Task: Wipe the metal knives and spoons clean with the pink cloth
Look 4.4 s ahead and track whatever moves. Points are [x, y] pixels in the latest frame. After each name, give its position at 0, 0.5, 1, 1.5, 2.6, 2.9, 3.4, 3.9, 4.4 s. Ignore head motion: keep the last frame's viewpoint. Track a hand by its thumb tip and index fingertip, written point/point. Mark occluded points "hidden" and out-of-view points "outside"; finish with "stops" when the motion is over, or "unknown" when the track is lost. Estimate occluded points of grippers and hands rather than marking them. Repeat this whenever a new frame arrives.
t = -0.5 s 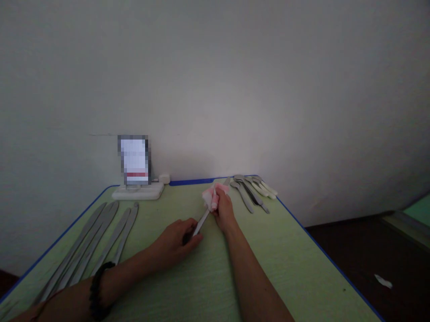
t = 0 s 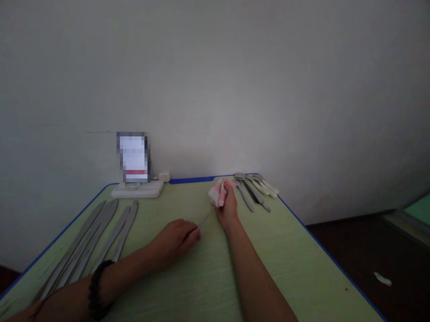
metal table knife: [212, 211] [207, 207] [214, 213] [208, 202] [208, 207] [205, 209] stops
pink and white cloth: [220, 192] [208, 195] [222, 191] hidden [213, 197] [210, 199] [216, 196] [212, 198] [208, 200]
left hand: [199, 230]/[195, 242] [200, 229]/[192, 241] [197, 252]/[189, 256] [195, 221]/[196, 224] [197, 230]/[206, 219] [197, 235]/[207, 217] [198, 233]/[205, 215] stops
right hand: [224, 183]/[218, 186] [209, 185]/[206, 193] [226, 181]/[221, 183] unknown

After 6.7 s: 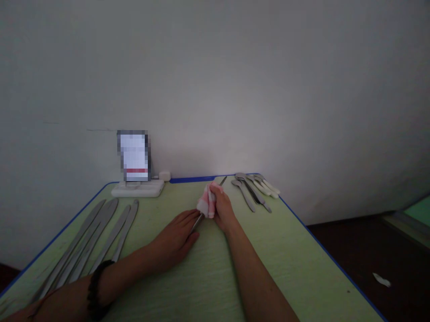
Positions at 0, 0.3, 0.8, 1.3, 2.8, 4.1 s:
metal table knife: [206, 209] [206, 210] [206, 209] [202, 208] [201, 206] [200, 202]
pink and white cloth: [208, 201] [207, 202] [207, 201] [201, 201] [201, 201] [202, 194]
left hand: [197, 233]/[204, 216] [197, 232]/[204, 216] [197, 233]/[204, 217] [198, 232]/[204, 219] [198, 232]/[205, 217] [198, 220]/[190, 236]
right hand: [211, 185]/[209, 191] [211, 186]/[209, 190] [210, 186]/[208, 191] [202, 186]/[202, 194] [205, 184]/[204, 191] [205, 182]/[200, 186]

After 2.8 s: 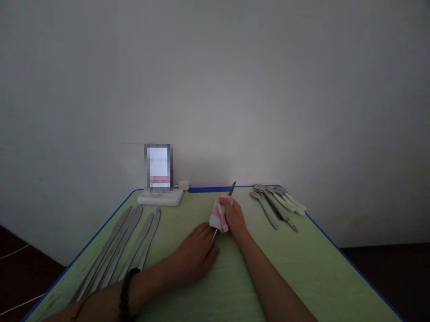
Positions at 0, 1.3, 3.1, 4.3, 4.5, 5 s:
pink and white cloth: [220, 214] [221, 207] [232, 201] [239, 199] [235, 201] [230, 204]
left hand: [218, 248]/[225, 231] [219, 235]/[211, 252] [219, 249]/[206, 266] [216, 245]/[202, 264] [217, 244]/[205, 263] [218, 237]/[210, 254]
right hand: [224, 197]/[223, 203] [225, 195]/[219, 199] [238, 189]/[232, 193] [245, 187]/[240, 189] [238, 188]/[234, 189] [232, 191]/[226, 193]

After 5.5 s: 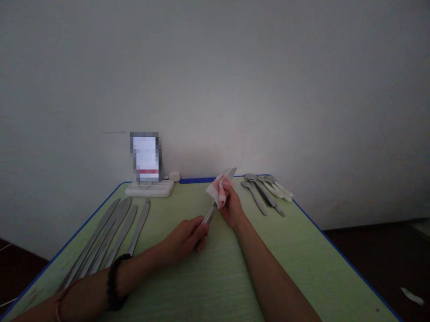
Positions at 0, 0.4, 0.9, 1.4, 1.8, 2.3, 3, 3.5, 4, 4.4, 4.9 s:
metal table knife: [216, 201] [212, 198] [210, 196] [212, 196] [211, 197] [212, 201] [210, 209] [210, 214] [210, 212] [209, 216] [209, 213]
pink and white cloth: [219, 191] [208, 197] [205, 199] [205, 199] [207, 196] [211, 193] stops
left hand: [209, 223]/[203, 241] [207, 219]/[200, 235] [206, 217]/[201, 230] [206, 214]/[200, 232] [208, 216]/[198, 234] [210, 221]/[205, 237] [213, 225]/[208, 234] [210, 224]/[201, 241] [209, 218]/[210, 228] [207, 216]/[200, 237] [206, 214]/[210, 229]
right hand: [221, 183]/[217, 186] [208, 195]/[208, 195] [203, 199]/[203, 199] [203, 197]/[203, 198] [208, 190]/[207, 193] [212, 185]/[209, 191] stops

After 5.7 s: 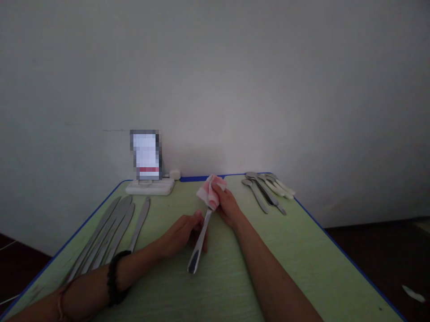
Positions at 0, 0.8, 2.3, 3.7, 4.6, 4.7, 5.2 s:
metal table knife: [208, 216] [212, 208] [212, 210] [206, 198] stops
left hand: [204, 211]/[205, 238] [208, 213]/[214, 221] [153, 167]/[149, 164] [205, 215]/[207, 217] [201, 219]/[207, 206] [201, 221]/[209, 213] [199, 232]/[210, 227]
right hand: [212, 183]/[208, 188] [222, 177]/[215, 181] [217, 177]/[212, 183] [215, 183]/[213, 183] [216, 178]/[209, 185] [218, 177]/[210, 184] [209, 183]/[207, 184]

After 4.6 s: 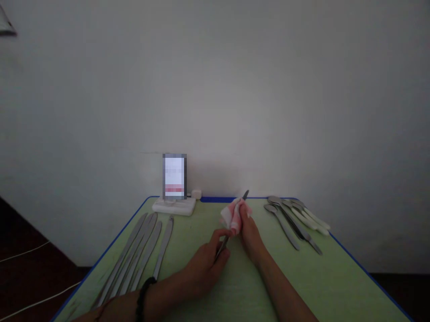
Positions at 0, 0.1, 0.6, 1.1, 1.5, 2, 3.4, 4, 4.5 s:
metal table knife: [232, 225] [231, 228] [232, 224] [240, 230] [237, 235] [239, 233] [238, 235] [242, 230] [238, 224]
pink and white cloth: [234, 216] [237, 215] [231, 215] [247, 212] [239, 219] [239, 218] hidden [247, 212] [243, 213]
left hand: [226, 250]/[232, 236] [226, 253]/[233, 244] [224, 265]/[235, 261] [227, 267]/[243, 256] [234, 275]/[246, 257] [231, 273]/[245, 263] [236, 290]/[247, 262] [235, 268]/[246, 249] [229, 245]/[238, 248]
right hand: [241, 205]/[232, 211] [243, 204]/[233, 210] [234, 211]/[230, 210] [247, 201]/[244, 201] [239, 209]/[236, 210] [239, 209]/[235, 214] unknown

